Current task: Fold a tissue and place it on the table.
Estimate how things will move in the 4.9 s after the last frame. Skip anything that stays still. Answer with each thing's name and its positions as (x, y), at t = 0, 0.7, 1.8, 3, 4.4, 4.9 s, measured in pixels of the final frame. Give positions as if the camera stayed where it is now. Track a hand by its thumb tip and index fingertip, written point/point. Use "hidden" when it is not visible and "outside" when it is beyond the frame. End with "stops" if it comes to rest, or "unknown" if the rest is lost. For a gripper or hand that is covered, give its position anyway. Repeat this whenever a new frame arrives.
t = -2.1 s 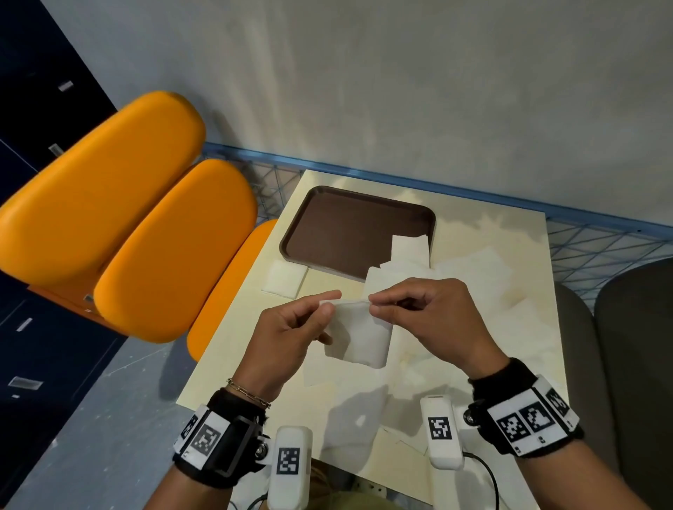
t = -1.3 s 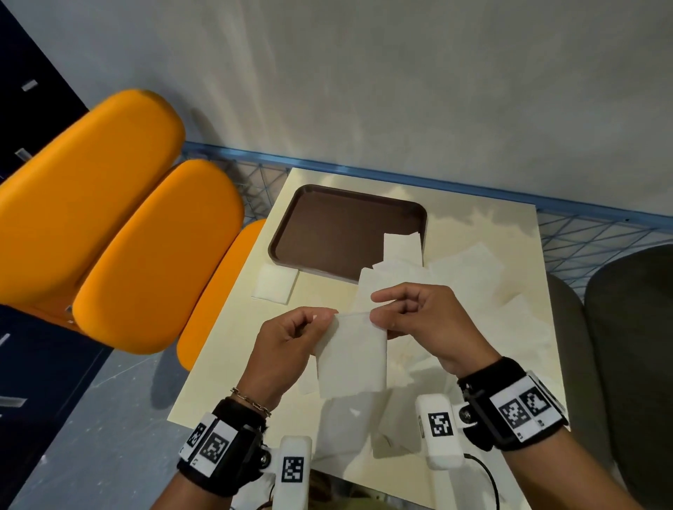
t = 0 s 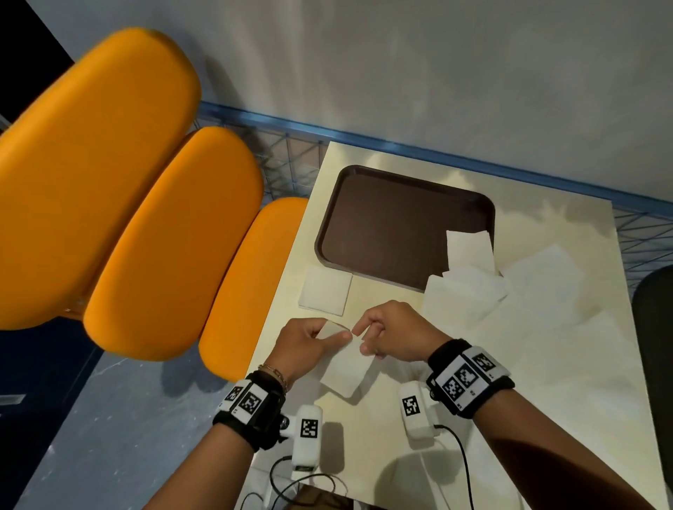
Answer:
white paper tissue: (346, 363) (326, 291) stops
white paper tissue: hidden hidden hidden (396, 344) (518, 401) (534, 447)
left hand: (351, 329)/(343, 339) (315, 285)/(312, 287) (312, 284)/(302, 284) (387, 344)/(383, 347) (527, 434)/(516, 412) (529, 428)/(522, 420)
right hand: (364, 349)/(356, 335) (342, 278)/(347, 281) (340, 284)/(344, 290) (407, 331)/(408, 322) (557, 387)/(525, 383) (564, 403)/(542, 392)

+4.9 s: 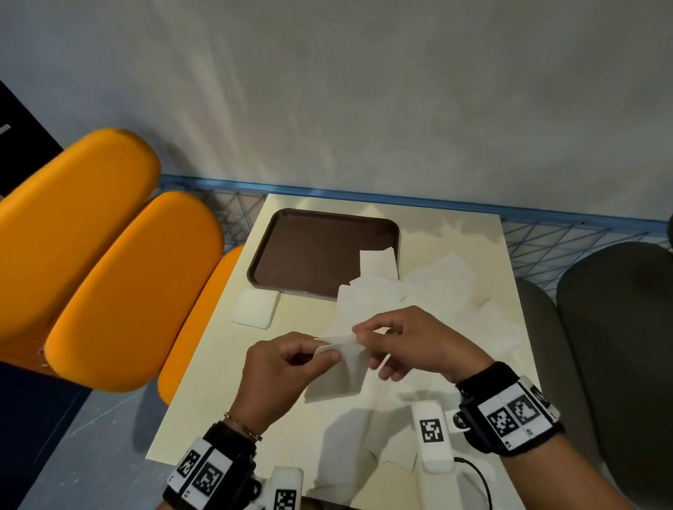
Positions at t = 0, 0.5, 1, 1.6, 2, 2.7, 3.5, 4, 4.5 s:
white paper tissue: (340, 370) (315, 359) (281, 327) (263, 314) (271, 325) (256, 335) (245, 332) (246, 320) (257, 306)
left hand: (333, 355)/(331, 351) (302, 338)/(300, 329) (261, 301)/(261, 296) (239, 290)/(234, 274) (245, 307)/(245, 290) (232, 315)/(244, 313) (236, 328)/(239, 327) (236, 320)/(237, 325) (246, 305)/(245, 311)
right hand: (357, 334)/(353, 333) (326, 328)/(334, 330) (289, 299)/(299, 296) (277, 283)/(281, 272) (291, 288)/(287, 275) (266, 318)/(271, 309) (263, 328)/(269, 332) (272, 319)/(274, 316) (333, 351)/(337, 336)

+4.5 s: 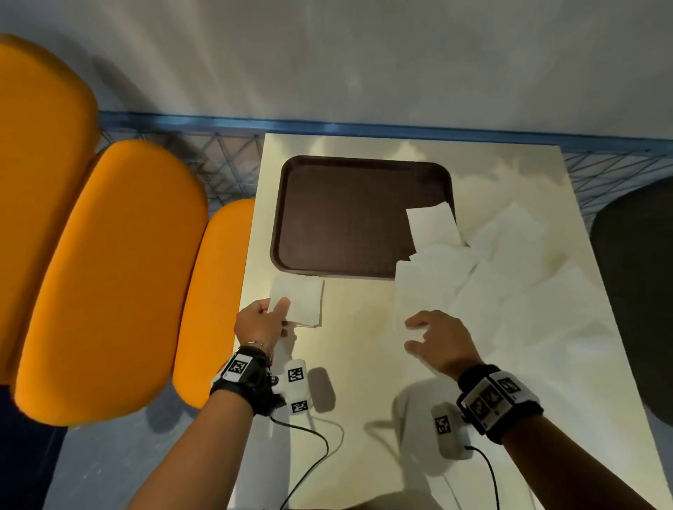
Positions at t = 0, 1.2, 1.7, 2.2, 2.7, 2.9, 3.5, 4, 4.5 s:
white paper tissue: hidden (434, 413) (469, 418) (483, 419) (456, 397) (441, 379) (435, 411) (453, 460) (465, 464)
left hand: (284, 301)/(283, 307) (421, 398)/(405, 379) (458, 406)/(453, 401) (463, 404)/(462, 386) (406, 365)/(411, 342) (412, 383)/(382, 352) (398, 400)/(401, 389) (436, 444)/(434, 424) (412, 425)/(407, 400)
right hand: (407, 346)/(406, 326) (449, 387)/(444, 376) (492, 387)/(489, 374) (517, 392)/(504, 385) (488, 361)/(479, 356) (482, 350)/(469, 344) (512, 381)/(476, 341) (445, 441)/(446, 423) (479, 433)/(481, 417)

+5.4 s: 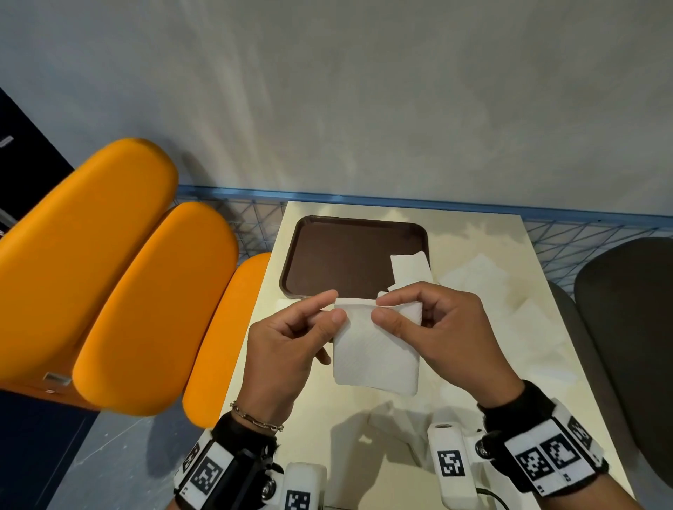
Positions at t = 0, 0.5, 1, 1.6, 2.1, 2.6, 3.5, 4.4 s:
white paper tissue: (376, 346) (383, 362) (379, 373) (362, 377) (363, 382) (358, 368) (351, 387) (295, 318)
left hand: (334, 317)/(330, 292) (344, 330)/(348, 314) (338, 337)/(346, 324) (325, 340)/(336, 338) (324, 342)/(335, 345) (323, 337)/(332, 339) (326, 366)/(320, 359) (279, 316)/(275, 315)
right hand: (381, 315)/(384, 307) (385, 326)/(390, 326) (383, 335)/(384, 332) (397, 346)/(404, 341) (390, 342)/(391, 317) (374, 355)/(376, 322) (370, 369)/(366, 363) (303, 319)/(311, 325)

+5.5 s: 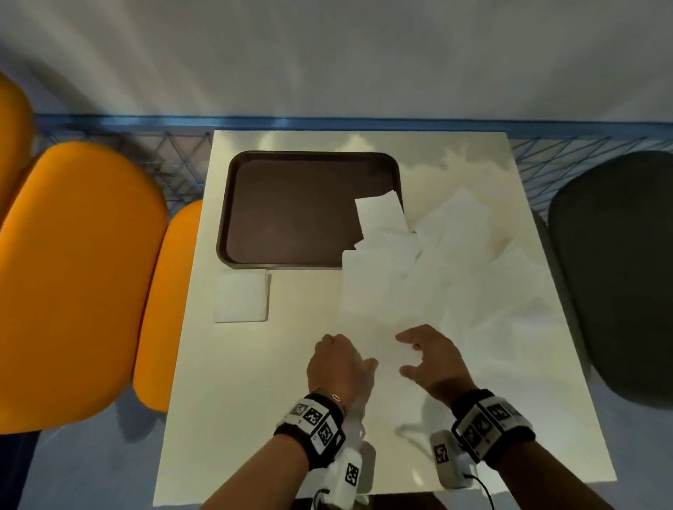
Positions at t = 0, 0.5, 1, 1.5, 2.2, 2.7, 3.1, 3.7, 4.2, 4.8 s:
white paper tissue: hidden (388, 351) (417, 380) (412, 385) (384, 407) (384, 369) (398, 415) (407, 463) (412, 436) (411, 409)
left hand: (376, 358)/(350, 349) (380, 359)/(371, 365) (417, 389)/(400, 369) (392, 374)/(388, 361) (334, 375)/(355, 373) (350, 386)/(341, 365) (355, 404)/(359, 397) (357, 425)/(352, 399) (343, 419)/(326, 359) (345, 383)/(359, 356)
right hand: (400, 373)/(397, 341) (407, 380)/(408, 340) (437, 379)/(425, 360) (435, 377)/(429, 361) (441, 363)/(414, 375) (442, 345)/(418, 350) (459, 422)/(435, 348) (420, 432)/(430, 425) (432, 399)/(436, 390) (422, 384)/(429, 374)

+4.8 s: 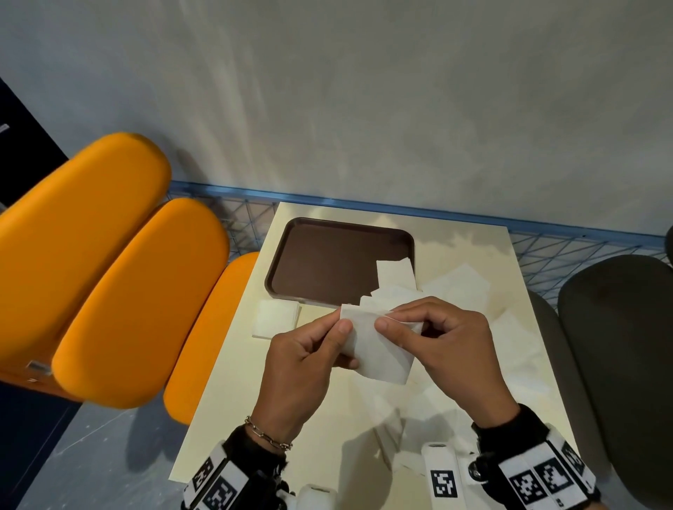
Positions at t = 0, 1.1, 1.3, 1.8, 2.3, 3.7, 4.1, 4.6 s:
white paper tissue: (380, 344) (379, 352) (375, 354) (384, 365) (392, 380) (275, 315) stops
left hand: (344, 324)/(354, 310) (346, 321)/(360, 323) (342, 321)/(357, 327) (348, 330)/(364, 336) (357, 350)/(369, 354) (264, 322)/(258, 331) (265, 323)/(258, 322) (332, 328)/(326, 323)
right hand: (386, 325)/(392, 323) (403, 322)/(411, 307) (409, 322)/(413, 307) (421, 333)/(420, 320) (412, 359)/(414, 368) (285, 335)/(290, 333) (285, 330)/(292, 329) (364, 360)/(369, 351)

